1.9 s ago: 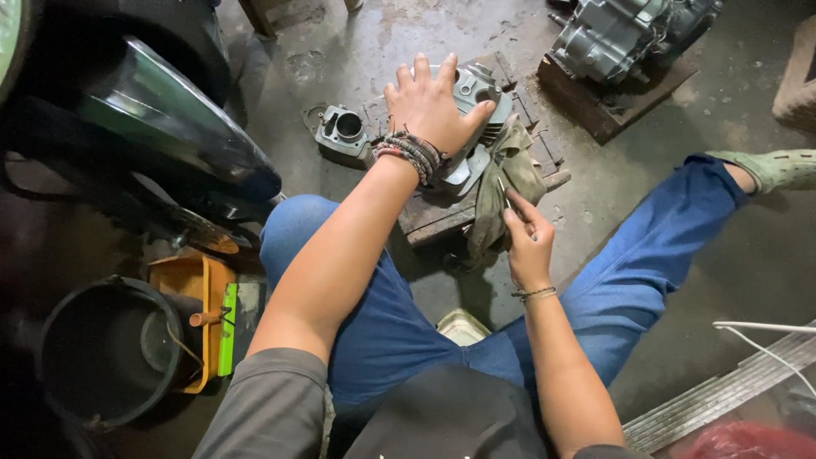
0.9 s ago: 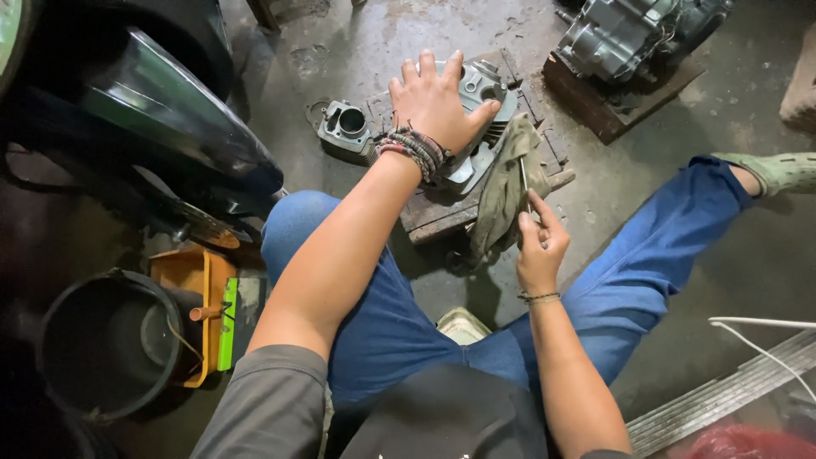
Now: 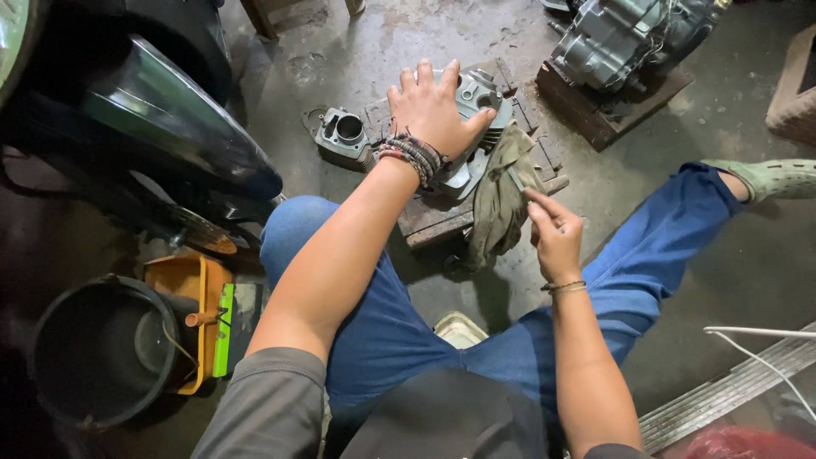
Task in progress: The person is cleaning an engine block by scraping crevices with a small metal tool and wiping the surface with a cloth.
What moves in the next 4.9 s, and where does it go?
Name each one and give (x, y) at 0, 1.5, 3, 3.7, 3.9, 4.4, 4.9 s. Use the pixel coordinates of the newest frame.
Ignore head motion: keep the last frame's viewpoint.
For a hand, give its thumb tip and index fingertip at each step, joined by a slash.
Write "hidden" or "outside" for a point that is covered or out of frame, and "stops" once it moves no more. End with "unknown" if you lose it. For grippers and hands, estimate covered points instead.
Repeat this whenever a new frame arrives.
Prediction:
thin metal scraping tool: (524, 196) (516, 194) (509, 199) (513, 177) (510, 196) stops
right hand: (534, 210)/(526, 194) (514, 206)/(516, 188) (506, 212)/(510, 192) (510, 186)/(513, 168) (504, 206)/(511, 183) stops

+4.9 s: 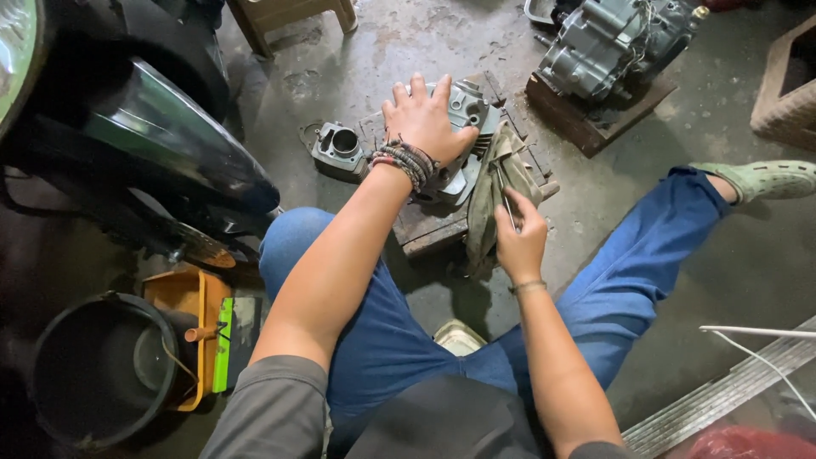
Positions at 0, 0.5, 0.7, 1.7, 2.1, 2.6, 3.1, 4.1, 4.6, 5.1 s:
thin metal scraping tool: (505, 200) (516, 192) (516, 199) (514, 227) (497, 236) (503, 232) (504, 233) (497, 236) stops
left hand: (468, 130)/(441, 75) (461, 142)/(461, 83) (458, 144)/(467, 88) stops
right hand: (501, 212)/(506, 190) (514, 201)/(516, 185) (519, 216)/(518, 196) (514, 254)/(516, 228) (497, 261)/(495, 232) (501, 255)/(500, 225) (497, 254)/(499, 225) (494, 257)/(497, 230) (499, 250)/(497, 227) (497, 258)/(498, 232)

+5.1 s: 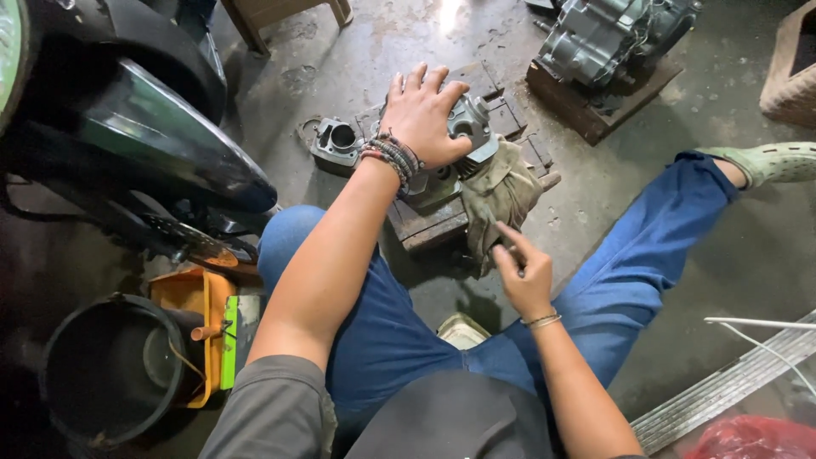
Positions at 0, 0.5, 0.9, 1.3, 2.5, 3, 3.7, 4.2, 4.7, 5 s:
thin metal scraping tool: (498, 233) (500, 234) (514, 222) (508, 233) (502, 216) (500, 218) (503, 216) (502, 207) (503, 216) (501, 217)
right hand: (499, 253)/(499, 228) (500, 256)/(498, 229) (509, 241)/(510, 218) (503, 248)/(506, 222) (499, 228)/(502, 204) (495, 231)/(497, 207) (499, 230)/(500, 207) (496, 213)/(498, 197) (499, 225)/(499, 205) (498, 229)/(498, 208)

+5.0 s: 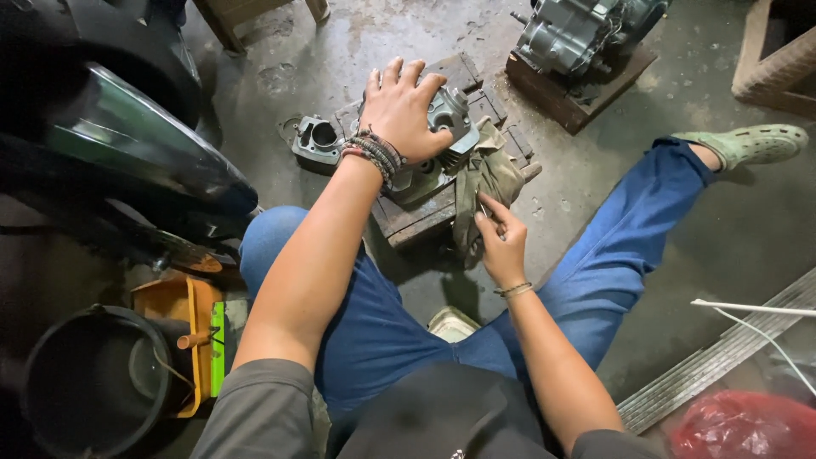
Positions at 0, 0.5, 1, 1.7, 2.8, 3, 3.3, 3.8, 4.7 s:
thin metal scraping tool: (483, 208) (487, 205) (489, 205) (488, 222) (486, 217) (484, 215) (477, 224) (473, 223) (470, 237)
right hand: (480, 220)/(480, 199) (485, 216)/(482, 196) (488, 217)/(486, 197) (494, 245)/(489, 220) (493, 241)/(489, 216) (489, 241)/(487, 214) (483, 246)/(478, 220) (475, 245)/(472, 219) (474, 261)/(470, 232)

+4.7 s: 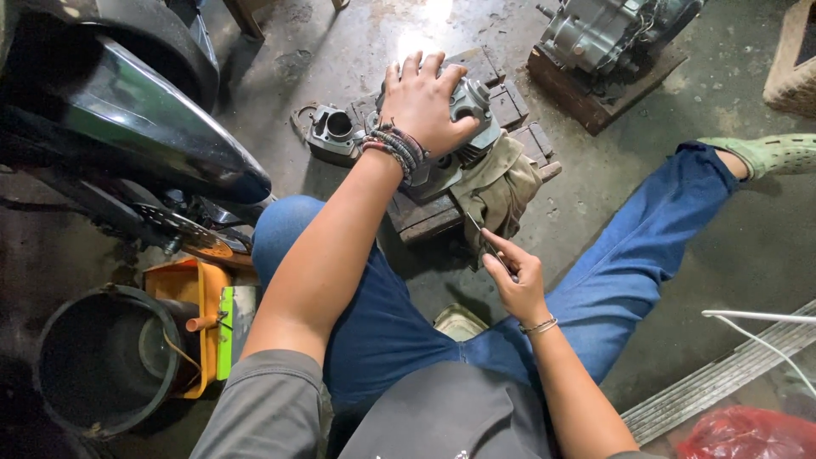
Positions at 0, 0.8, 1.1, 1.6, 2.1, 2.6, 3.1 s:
thin metal scraping tool: (485, 238) (475, 237) (466, 242) (476, 232) (474, 224) (484, 203) (475, 215)
right hand: (487, 262)/(485, 233) (478, 252)/(476, 231) (477, 261)/(468, 239) (478, 254)/(476, 227) (478, 244)/(475, 221) (495, 222)/(490, 205) (479, 230)/(477, 212)

